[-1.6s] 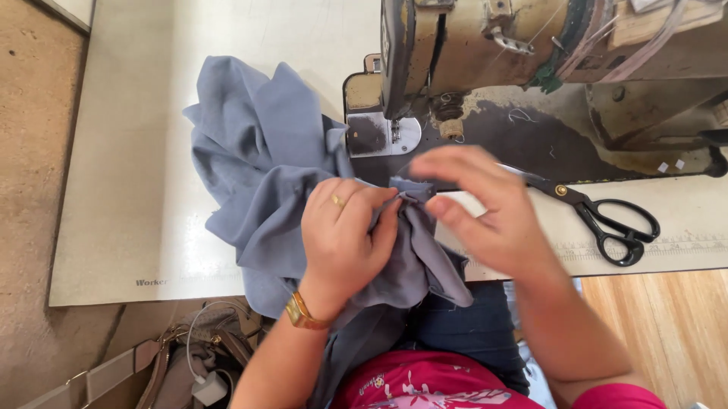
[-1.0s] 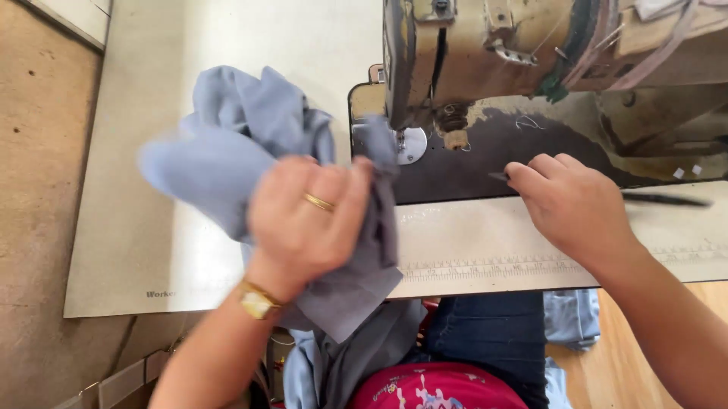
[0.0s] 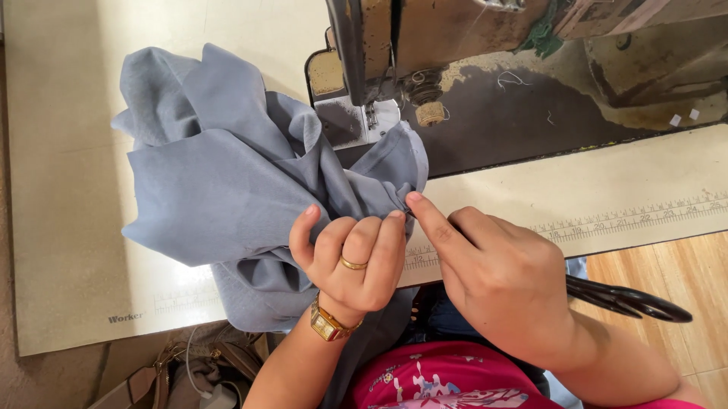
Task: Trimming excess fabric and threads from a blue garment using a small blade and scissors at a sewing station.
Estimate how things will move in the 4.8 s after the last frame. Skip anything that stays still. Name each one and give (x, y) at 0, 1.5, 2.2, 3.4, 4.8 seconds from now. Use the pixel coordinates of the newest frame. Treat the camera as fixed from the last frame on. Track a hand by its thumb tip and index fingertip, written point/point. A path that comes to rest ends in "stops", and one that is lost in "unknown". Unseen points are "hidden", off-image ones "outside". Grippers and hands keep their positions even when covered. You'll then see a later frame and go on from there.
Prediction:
black-handled scissors: (578, 289) (568, 259) (550, 280) (581, 210) (515, 267)
blue garment: (250, 187) (221, 203) (222, 203) (237, 217) (219, 211)
small blue fabric piece: (395, 165) (380, 174) (379, 170) (383, 184) (391, 180)
left hand: (388, 214)/(396, 217) (356, 209)/(359, 205) (362, 214)/(363, 207) (228, 190)/(224, 213) (346, 221)/(339, 231)
right hand: (450, 223)/(411, 196) (434, 234)/(400, 182) (433, 218)/(382, 192) (439, 187)/(443, 180) (389, 227)/(358, 199)

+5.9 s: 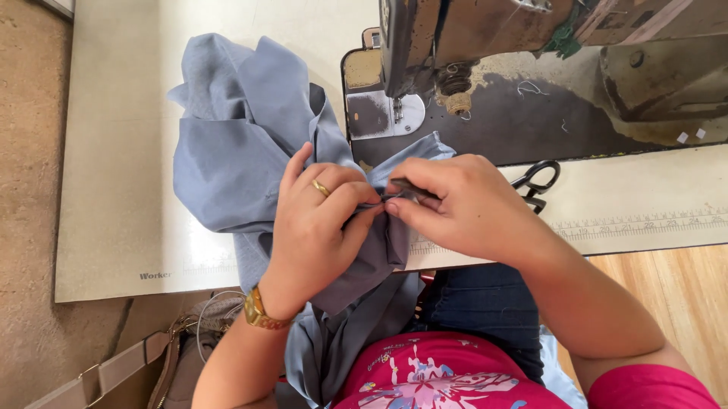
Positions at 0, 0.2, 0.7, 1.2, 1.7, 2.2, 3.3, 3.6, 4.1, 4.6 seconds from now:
black-handled scissors: (522, 189) (530, 183) (574, 180) (640, 202) (622, 178) (629, 181) stops
blue garment: (262, 176) (257, 177) (289, 181) (290, 154) (288, 176) (286, 171) (281, 172) (281, 174) (277, 172) (276, 162)
small blue fabric piece: (412, 159) (409, 166) (410, 194) (434, 202) (423, 197) stops
left hand: (375, 196)/(368, 202) (375, 196)/(376, 188) (289, 153)/(288, 171) (330, 184)/(323, 181) (318, 199)/(313, 199) stops
right hand: (395, 205)/(393, 194) (399, 207)/(419, 200) (444, 204)/(479, 217) (528, 140)/(540, 119) (522, 133)/(526, 126) (509, 141)/(525, 136) (550, 123)/(556, 131) (555, 120)/(558, 131) (554, 116)/(556, 130) (559, 114)/(556, 129)

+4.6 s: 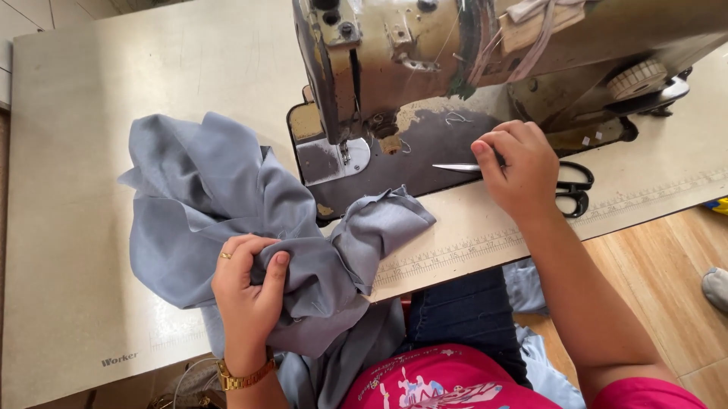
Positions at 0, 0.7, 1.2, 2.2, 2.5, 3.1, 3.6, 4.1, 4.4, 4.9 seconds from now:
black-handled scissors: (560, 184) (560, 184) (560, 184) (560, 184) (560, 184) (560, 184) (560, 184) (560, 184) (540, 183) (512, 236)
blue garment: (233, 222) (234, 222) (224, 221) (237, 228) (244, 233) (189, 244) (188, 241) (186, 242) (201, 247) (222, 243)
small blue fabric piece: (379, 227) (379, 227) (384, 228) (393, 226) (394, 226) (334, 226) (332, 223) (332, 223) (351, 204) (367, 204)
left hand: (281, 253)/(279, 250) (279, 252)/(277, 248) (295, 251)/(292, 250) (355, 248)/(352, 246) (347, 250)/(349, 242) (285, 252)/(285, 251) (285, 251)/(286, 250) (284, 249)/(285, 248) (322, 242)/(318, 241) (359, 245)/(348, 245)
right hand: (478, 140)/(480, 152) (479, 142)/(479, 151) (419, 195)/(415, 181) (425, 210)/(418, 177) (473, 179)/(474, 152) (473, 175)/(471, 159) (472, 175)/(472, 157) (471, 173)/(470, 154) (458, 171)/(455, 152) (420, 269)/(398, 262)

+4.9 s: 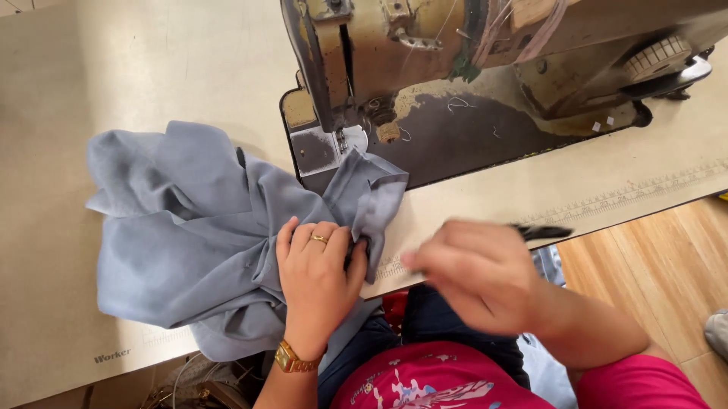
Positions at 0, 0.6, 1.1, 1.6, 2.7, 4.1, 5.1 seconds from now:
black-handled scissors: (526, 233) (440, 244) (455, 234) (448, 238) (480, 230) (455, 253) (452, 239)
small blue fabric piece: (369, 195) (365, 193) (365, 193) (365, 193) (365, 193) (362, 182) (362, 178)
left hand: (361, 239)/(349, 239) (354, 241)/(343, 249) (354, 242)/(344, 251) (355, 242)/(345, 249) (348, 247)/(345, 248) (346, 219)/(341, 234) (350, 221)/(349, 227)
right hand: (426, 270)/(403, 261) (455, 231)/(446, 227) (430, 244)/(434, 236) (413, 245)/(402, 231) (361, 257)/(317, 223) (387, 239)/(353, 211) (385, 225)/(361, 183)

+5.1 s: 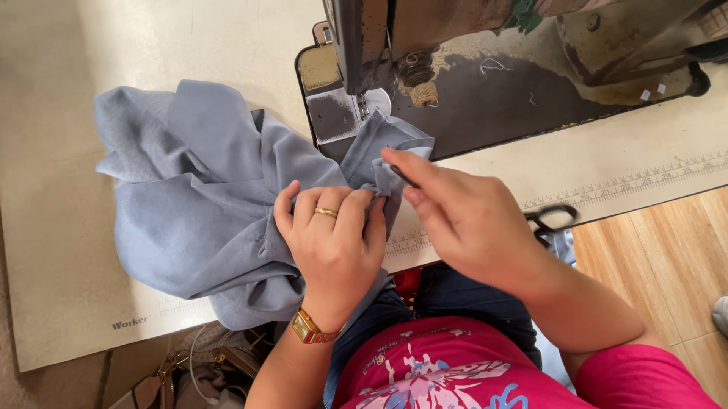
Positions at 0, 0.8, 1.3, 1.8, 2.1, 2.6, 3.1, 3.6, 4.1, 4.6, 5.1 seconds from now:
black-handled scissors: (529, 220) (522, 188) (583, 160) (575, 153) (595, 177) (571, 223) (571, 193) (551, 226) (534, 225) (521, 222) (511, 182)
blue garment: (227, 202) (232, 209) (228, 168) (234, 206) (229, 206) (238, 205) (235, 201) (235, 198) (231, 201) stops
small blue fabric piece: (387, 148) (400, 179) (421, 194) (436, 179) (429, 187) (425, 168) (412, 180) (420, 167) (416, 166) (417, 164) (413, 157)
left hand: (373, 194)/(373, 201) (361, 209)/(359, 216) (289, 197)/(286, 210) (406, 213)/(402, 193) (386, 188)/(382, 192) (380, 191)/(374, 192) (374, 194)/(368, 193) (369, 189)/(365, 194) (368, 189)/(365, 195) (371, 189)/(366, 194) (384, 203)/(378, 202)
right hand: (412, 200)/(387, 153) (411, 221)/(421, 225) (466, 196)/(468, 198) (466, 170)/(457, 163) (463, 181)/(455, 132) (441, 198)/(416, 174) (457, 160)/(437, 143) (427, 202)/(398, 180) (416, 204)/(382, 184) (405, 201)/(376, 180) (394, 210)/(372, 173)

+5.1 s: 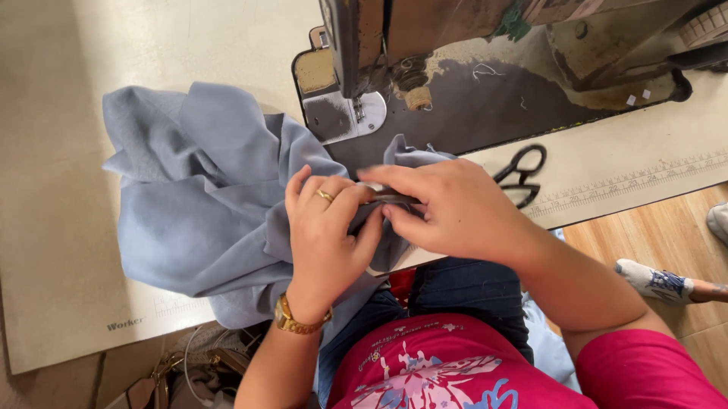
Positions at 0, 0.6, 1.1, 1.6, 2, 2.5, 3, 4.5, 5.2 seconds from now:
black-handled scissors: (500, 184) (527, 170) (542, 185) (553, 223) (544, 225) (520, 200) (513, 193) (650, 153) (603, 123)
blue garment: (227, 202) (224, 212) (229, 212) (231, 211) (231, 210) (238, 204) (235, 200) (179, 213) (216, 209)
small blue fabric piece: (407, 159) (400, 209) (412, 187) (414, 164) (415, 161) (427, 162) (428, 164) (494, 123) (482, 123)
left hand: (379, 204)/(373, 203) (356, 196)/(355, 198) (382, 191)/(378, 192) (379, 182)/(379, 192) (376, 183)/(381, 193) (396, 213)/(389, 214) (386, 206)/(389, 196) (34, 104)/(47, 184) (195, 194)/(127, 157)
right hand: (388, 211)/(367, 175) (414, 202)/(414, 214) (452, 192)/(416, 134) (426, 194)/(391, 166) (423, 194)/(390, 163) (401, 215)/(384, 179) (405, 205)/(406, 209) (539, 75)/(564, 45) (487, 87)/(497, 69)

